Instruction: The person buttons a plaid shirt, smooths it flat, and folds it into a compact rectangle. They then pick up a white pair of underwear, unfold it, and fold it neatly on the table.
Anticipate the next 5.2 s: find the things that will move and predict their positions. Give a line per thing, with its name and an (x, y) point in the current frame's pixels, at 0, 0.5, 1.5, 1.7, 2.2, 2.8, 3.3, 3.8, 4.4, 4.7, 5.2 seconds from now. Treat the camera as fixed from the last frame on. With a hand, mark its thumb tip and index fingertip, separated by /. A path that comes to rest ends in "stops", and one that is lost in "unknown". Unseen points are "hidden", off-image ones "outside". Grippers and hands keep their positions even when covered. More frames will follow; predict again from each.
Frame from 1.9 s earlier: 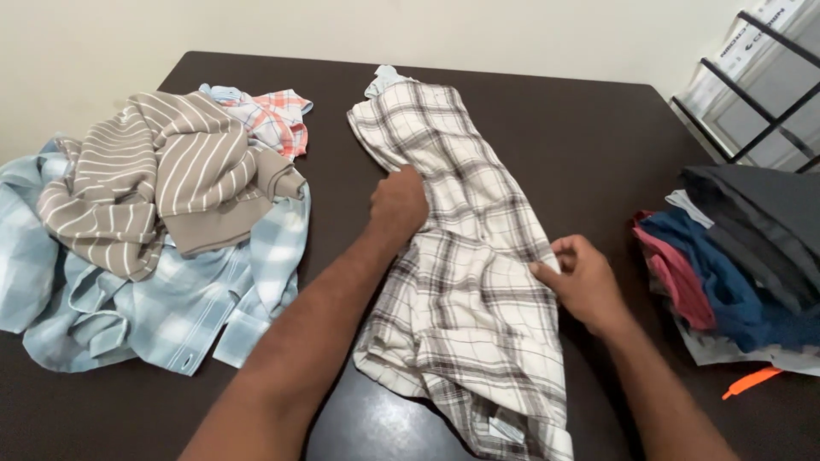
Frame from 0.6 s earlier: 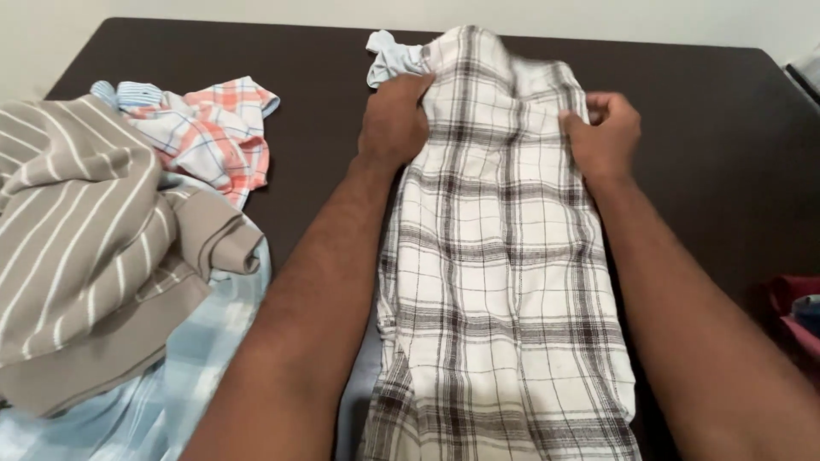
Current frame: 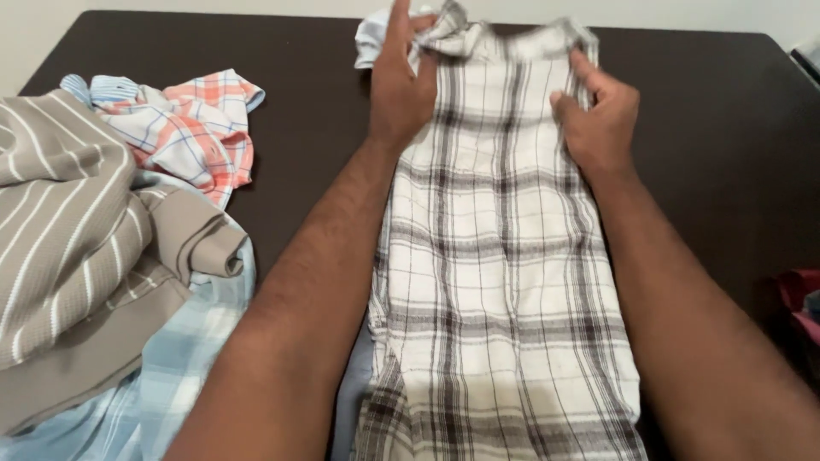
white and brown plaid shirt: (500, 237) (492, 257) (493, 424) (499, 429) outside outside outside outside outside outside (499, 428)
left hand: (434, 62)/outside (416, 127)/(376, 69) (392, 428)/(392, 369) (369, 436)/(361, 384) outside outside outside outside outside outside outside
right hand: (549, 103)/(563, 63) (568, 163)/(585, 137) (595, 440)/(609, 387) (600, 435)/(611, 403) (607, 448)/(616, 424) (608, 460)/(615, 439) outside outside outside outside outside

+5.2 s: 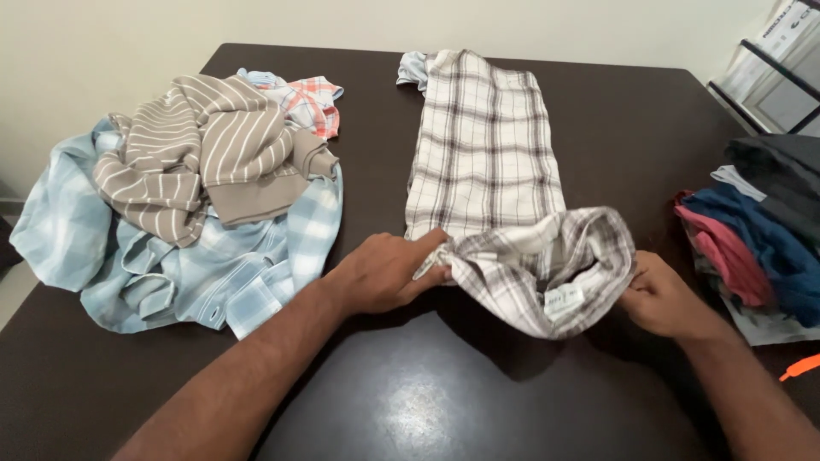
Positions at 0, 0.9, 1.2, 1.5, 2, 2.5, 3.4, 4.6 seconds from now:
white and brown plaid shirt: (493, 211) (488, 223) (492, 219) (490, 222) (491, 225) (485, 230) (488, 226) (478, 228)
left hand: (444, 272)/(442, 241) (422, 212)/(429, 236) (415, 203)/(430, 205) (416, 216)/(412, 208) (427, 304)/(393, 297) (405, 302)/(371, 301) (462, 329)/(470, 241) (372, 200)/(368, 248)
right hand: (601, 288)/(587, 288) (575, 232)/(555, 247) (572, 238)/(567, 214) (563, 248)/(569, 228) (585, 302)/(577, 237) (577, 308)/(570, 245) (508, 265)/(526, 212) (558, 261)/(545, 240)

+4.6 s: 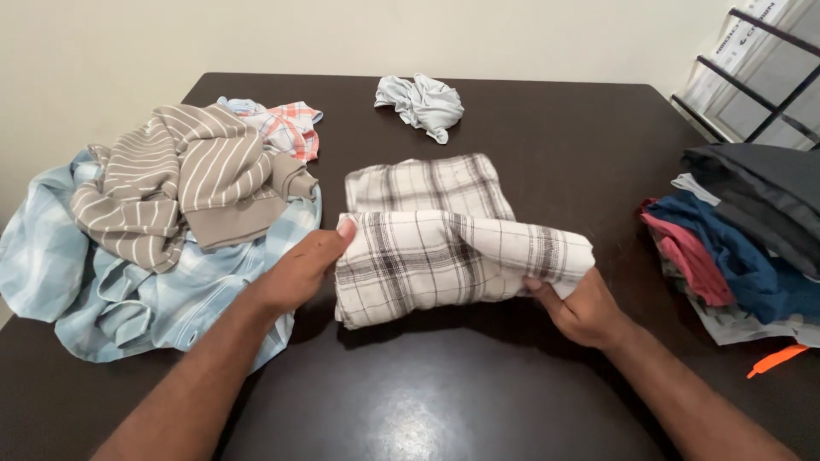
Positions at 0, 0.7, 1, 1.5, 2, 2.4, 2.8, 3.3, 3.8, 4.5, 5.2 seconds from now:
white and brown plaid shirt: (451, 250) (460, 263) (463, 272) (452, 255) (447, 257) (445, 259) (446, 257) (445, 251) (444, 230) (456, 247) (465, 250)
left hand: (348, 227)/(346, 274) (376, 261)/(402, 244) (398, 285)/(409, 252) (387, 245)/(372, 203) (379, 240)/(330, 192) (436, 232)/(422, 188) (448, 244)/(419, 197) (387, 197)/(367, 191) (389, 174)/(374, 163) (445, 236)/(434, 198) (423, 225)/(380, 210)
right hand: (527, 277)/(515, 257) (543, 243)/(519, 245) (540, 241)/(516, 245) (527, 261)/(539, 207) (517, 267)/(521, 233) (468, 235)/(453, 207) (452, 244)/(480, 208) (474, 194)/(500, 193) (490, 175)/(517, 167) (457, 235)/(466, 206) (503, 244)/(554, 219)

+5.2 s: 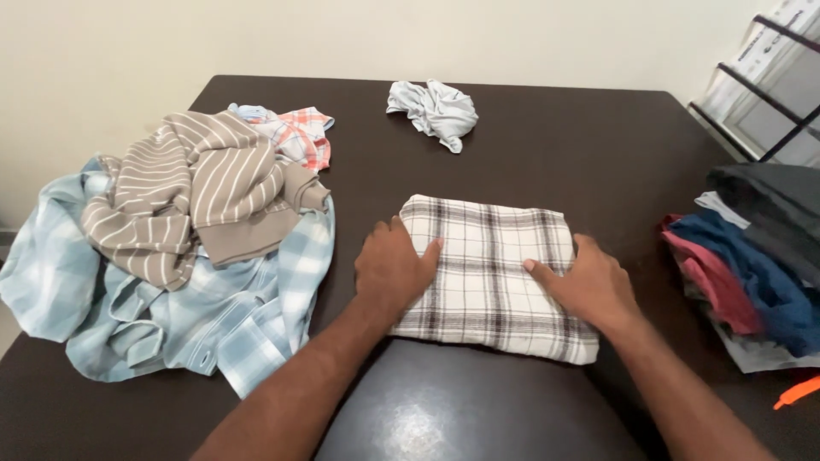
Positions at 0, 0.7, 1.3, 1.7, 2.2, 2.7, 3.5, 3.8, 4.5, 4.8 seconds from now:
white and brown plaid shirt: (489, 275) (536, 278) (580, 221) (576, 200) (585, 152) (648, 142) (641, 155) stops
white sleeveless undershirt: (436, 111) (436, 111) (436, 111) (436, 111) (436, 111) (436, 111) (436, 111) (437, 95) (481, 170) (468, 207)
left hand: (442, 243)/(396, 226) (477, 249)/(473, 241) (524, 195)/(506, 160) (534, 216)/(521, 190) (558, 179)/(546, 163) (613, 168)/(613, 149) (469, 131)/(445, 96) (463, 117)/(451, 108) (496, 201)/(484, 179) (448, 233)/(449, 201)
right hand: (526, 264)/(579, 238) (577, 251)/(602, 231) (616, 228)/(658, 207) (544, 270)/(575, 226) (559, 199)/(586, 175) (610, 175)/(639, 164) (509, 162)/(527, 129) (484, 152)/(500, 118) (518, 198)/(514, 174) (530, 226)/(524, 211)

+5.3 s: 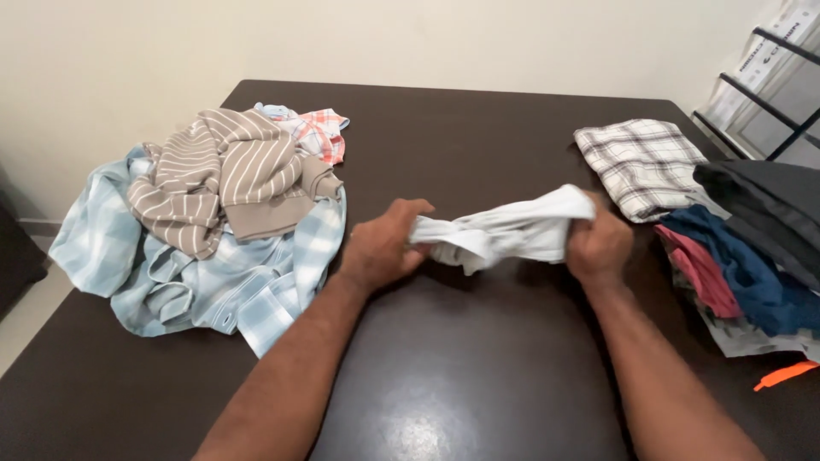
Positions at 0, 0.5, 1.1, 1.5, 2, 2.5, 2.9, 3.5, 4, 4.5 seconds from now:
white sleeveless undershirt: (500, 233) (473, 219) (477, 197) (493, 200) (490, 203) (497, 203) (471, 187) (446, 111) (454, 193) (461, 216)
left hand: (432, 250)/(427, 213) (374, 193)/(382, 171) (422, 202)/(419, 187) (465, 235)/(440, 233) (454, 232)/(433, 232) (399, 202)/(405, 184) (376, 153)/(388, 140) (369, 175)/(373, 147) (389, 280)/(383, 269) (373, 288)/(356, 264)
right hand: (573, 206)/(573, 195) (585, 199)/(576, 177) (518, 208)/(537, 164) (462, 251)/(469, 207) (490, 224)/(503, 191) (595, 200)/(600, 176) (586, 159)/(567, 162) (593, 111)/(579, 109) (587, 227)/(574, 212) (594, 242)/(585, 244)

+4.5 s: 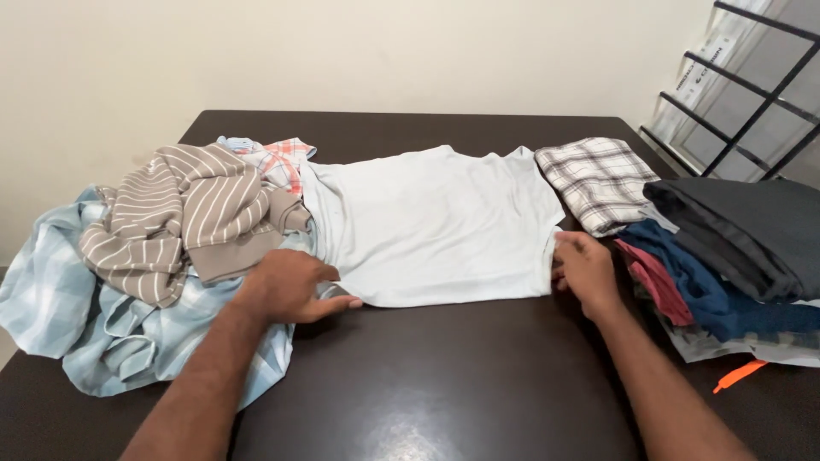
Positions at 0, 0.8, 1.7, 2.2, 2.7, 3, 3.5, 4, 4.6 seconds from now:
white sleeveless undershirt: (433, 228) (415, 221) (376, 214) (393, 236) (397, 232) (406, 240) (404, 234) (393, 234) (414, 212)
left hand: (353, 305)/(334, 283) (414, 301)/(409, 298) (418, 241)/(411, 240) (370, 172)/(367, 166) (370, 152)/(356, 122) (413, 156)/(402, 140) (379, 129)/(369, 134) (367, 147)/(364, 142) (327, 88)/(326, 105)
right hand: (560, 244)/(553, 246) (529, 202)/(516, 193) (453, 294)/(446, 277) (446, 299)/(436, 281) (457, 296)/(444, 252) (473, 287)/(474, 263) (485, 265)/(490, 251) (470, 267)/(469, 246) (544, 207)/(541, 197)

